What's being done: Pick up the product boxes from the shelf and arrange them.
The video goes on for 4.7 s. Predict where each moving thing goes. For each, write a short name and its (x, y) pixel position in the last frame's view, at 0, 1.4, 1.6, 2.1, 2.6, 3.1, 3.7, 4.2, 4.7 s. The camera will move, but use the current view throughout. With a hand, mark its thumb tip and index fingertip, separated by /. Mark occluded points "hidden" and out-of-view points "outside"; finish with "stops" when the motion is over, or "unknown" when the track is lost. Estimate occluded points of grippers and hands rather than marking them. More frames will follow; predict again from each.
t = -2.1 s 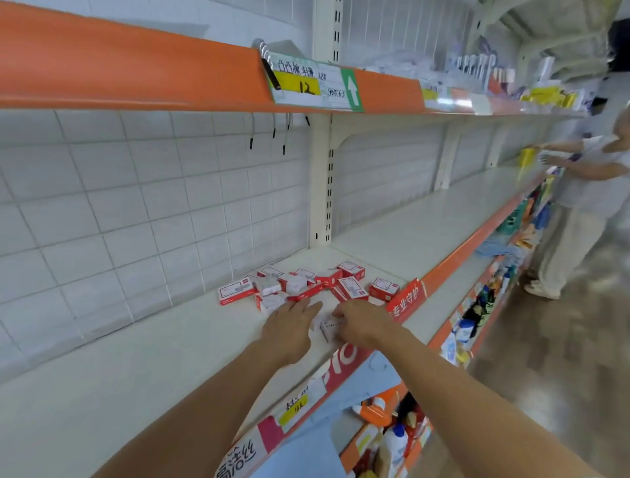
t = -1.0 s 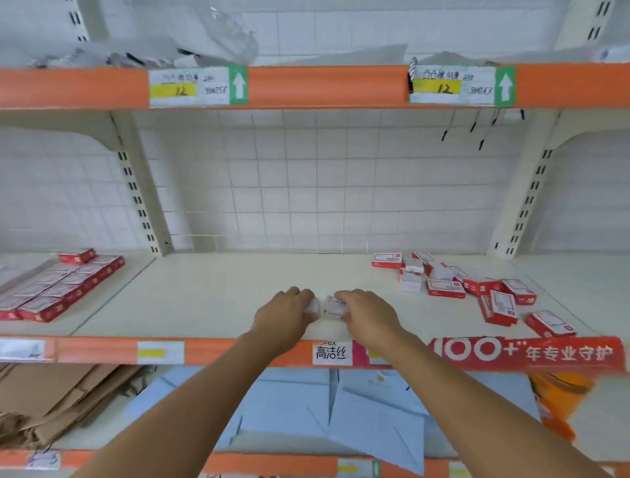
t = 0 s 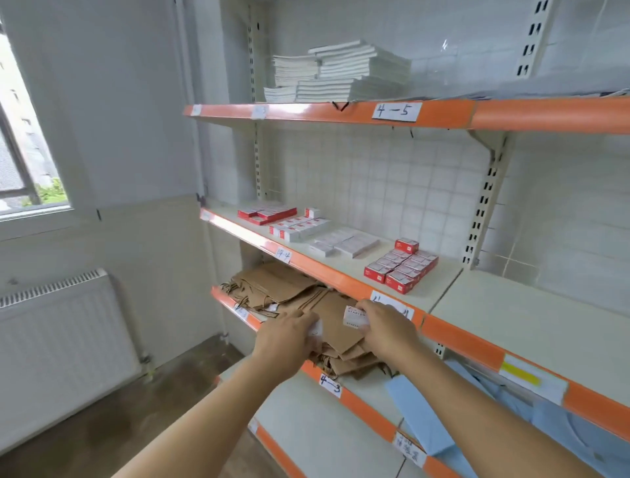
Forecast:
white staples box: (315, 329) (315, 251) (314, 250) (315, 244) (322, 236) (339, 225) (347, 229) (346, 228) hidden
white staples box: (355, 317) (336, 257) (336, 257) (336, 255) (332, 241) (352, 230) (357, 234) (360, 233) hidden
left hand: (320, 327)/(319, 311) (317, 253)/(322, 245) (317, 253)/(322, 245) (318, 247)/(324, 238) (325, 240)/(330, 226) (334, 226)/(344, 215) (341, 229)/(352, 220) (336, 228)/(351, 218) (362, 229)/(371, 220)
right hand: (362, 321)/(357, 305) (338, 260)/(342, 246) (337, 259)/(341, 247) (336, 255)/(344, 247) (325, 240)/(331, 230) (349, 229)/(352, 219) (354, 231)/(359, 226) (363, 236)/(371, 229) (379, 238)/(387, 232)

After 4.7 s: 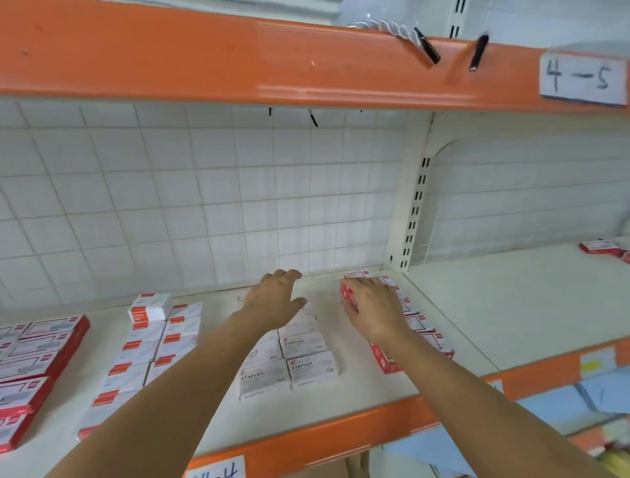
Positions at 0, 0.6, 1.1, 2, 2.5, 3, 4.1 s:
left hand: (305, 293)/(300, 269) (561, 326)/(535, 303) outside outside outside outside outside
right hand: (344, 294)/(340, 277) (609, 335)/(607, 310) outside outside outside outside outside

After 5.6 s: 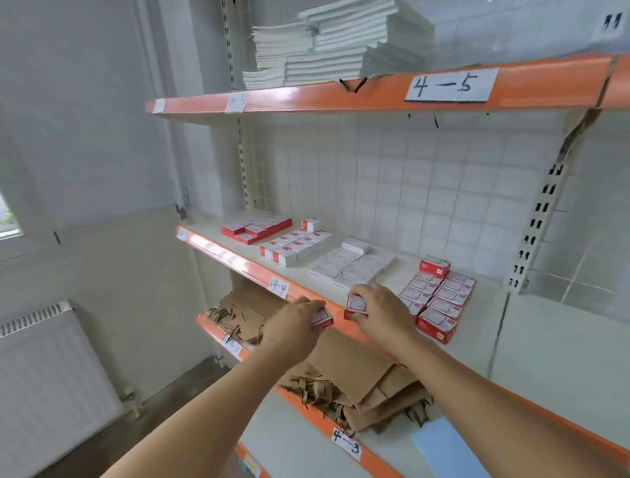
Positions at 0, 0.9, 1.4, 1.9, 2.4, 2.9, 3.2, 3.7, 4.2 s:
flat red and white box: (322, 318) (408, 275) (410, 267) (393, 264) (329, 249) (251, 235) (235, 223) (239, 229) (248, 233)
thick red and white box: (355, 306) (471, 283) (464, 273) stops
left hand: (320, 320)/(326, 295) (405, 276)/(416, 253) (407, 269)/(418, 245) (390, 268)/(402, 240) (320, 252)/(323, 233) (240, 237)/(246, 223) (229, 224)/(227, 221) (233, 223)/(238, 221) (233, 220)/(241, 214)
right hand: (354, 312)/(350, 291) (462, 283)/(478, 265) (458, 274)/(471, 259) (395, 263)/(399, 243) (335, 251)/(335, 237) (255, 238)/(255, 224) (228, 228)/(238, 220) (237, 229)/(239, 216) (245, 234)/(252, 226)

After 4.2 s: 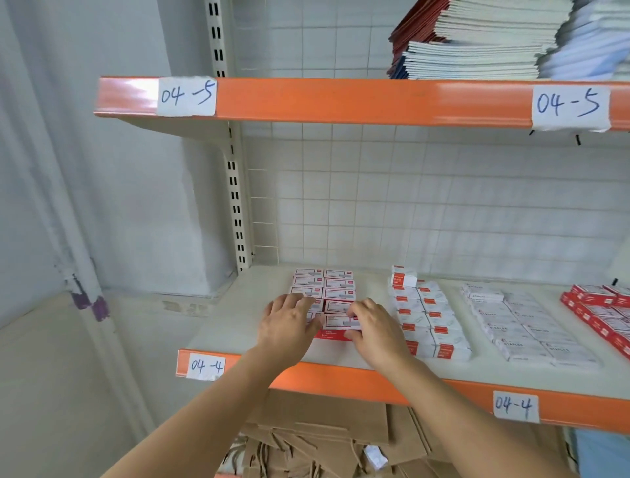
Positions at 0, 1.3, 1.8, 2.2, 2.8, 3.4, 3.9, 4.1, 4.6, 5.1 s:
left hand: (321, 311)/(312, 292) outside outside outside outside outside outside outside outside outside
right hand: (343, 326)/(344, 309) outside outside outside outside outside outside outside outside outside

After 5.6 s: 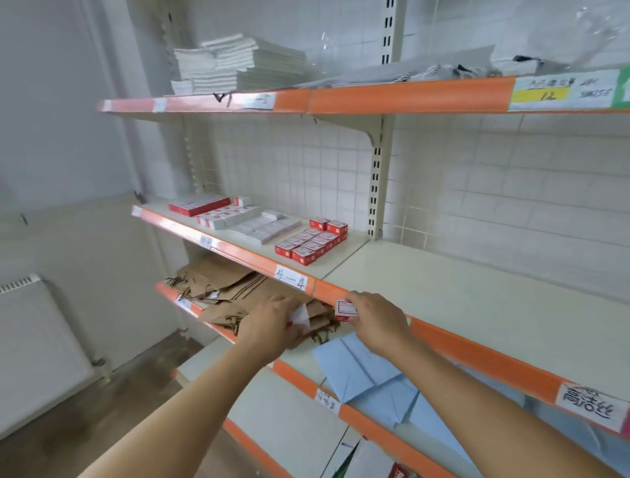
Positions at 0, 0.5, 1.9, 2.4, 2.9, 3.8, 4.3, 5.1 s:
small white box with red patch: (300, 316) (213, 312) (153, 225) (170, 199) (186, 194) (192, 191) (217, 198) (254, 207)
flat red and white box: (345, 310) (254, 294) (182, 209) (195, 194) (206, 192) stops
left hand: (308, 322)/(304, 299) (219, 310)/(218, 291) (151, 223)/(156, 213) (171, 198)/(173, 190) (185, 194)/(190, 187) (191, 192)/(196, 177) (211, 198)/(218, 184) (243, 201)/(251, 195)
right hand: (353, 313)/(347, 298) (256, 294)/(255, 282) (178, 210)/(183, 203) (192, 195)/(197, 187) (204, 194)/(211, 189) (190, 189)/(193, 181) (214, 198)/(218, 189) (253, 206)/(257, 196)

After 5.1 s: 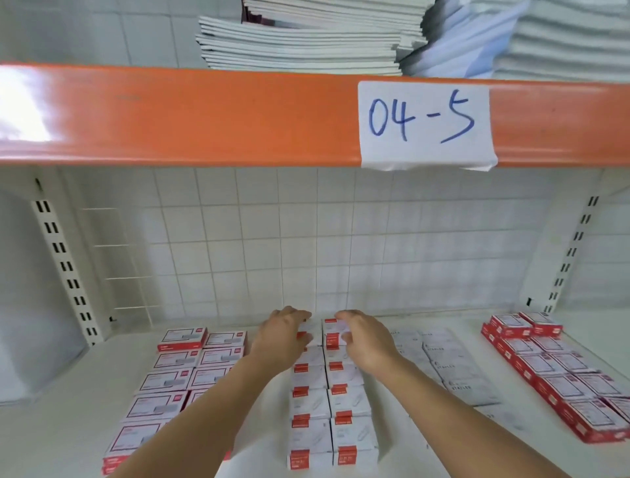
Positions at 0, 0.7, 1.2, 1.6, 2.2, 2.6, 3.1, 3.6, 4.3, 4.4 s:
left hand: (310, 328)/(309, 306) (384, 335)/(380, 309) outside outside outside outside outside outside outside outside
right hand: (347, 332)/(335, 307) (402, 338)/(404, 313) outside outside outside outside outside outside outside outside

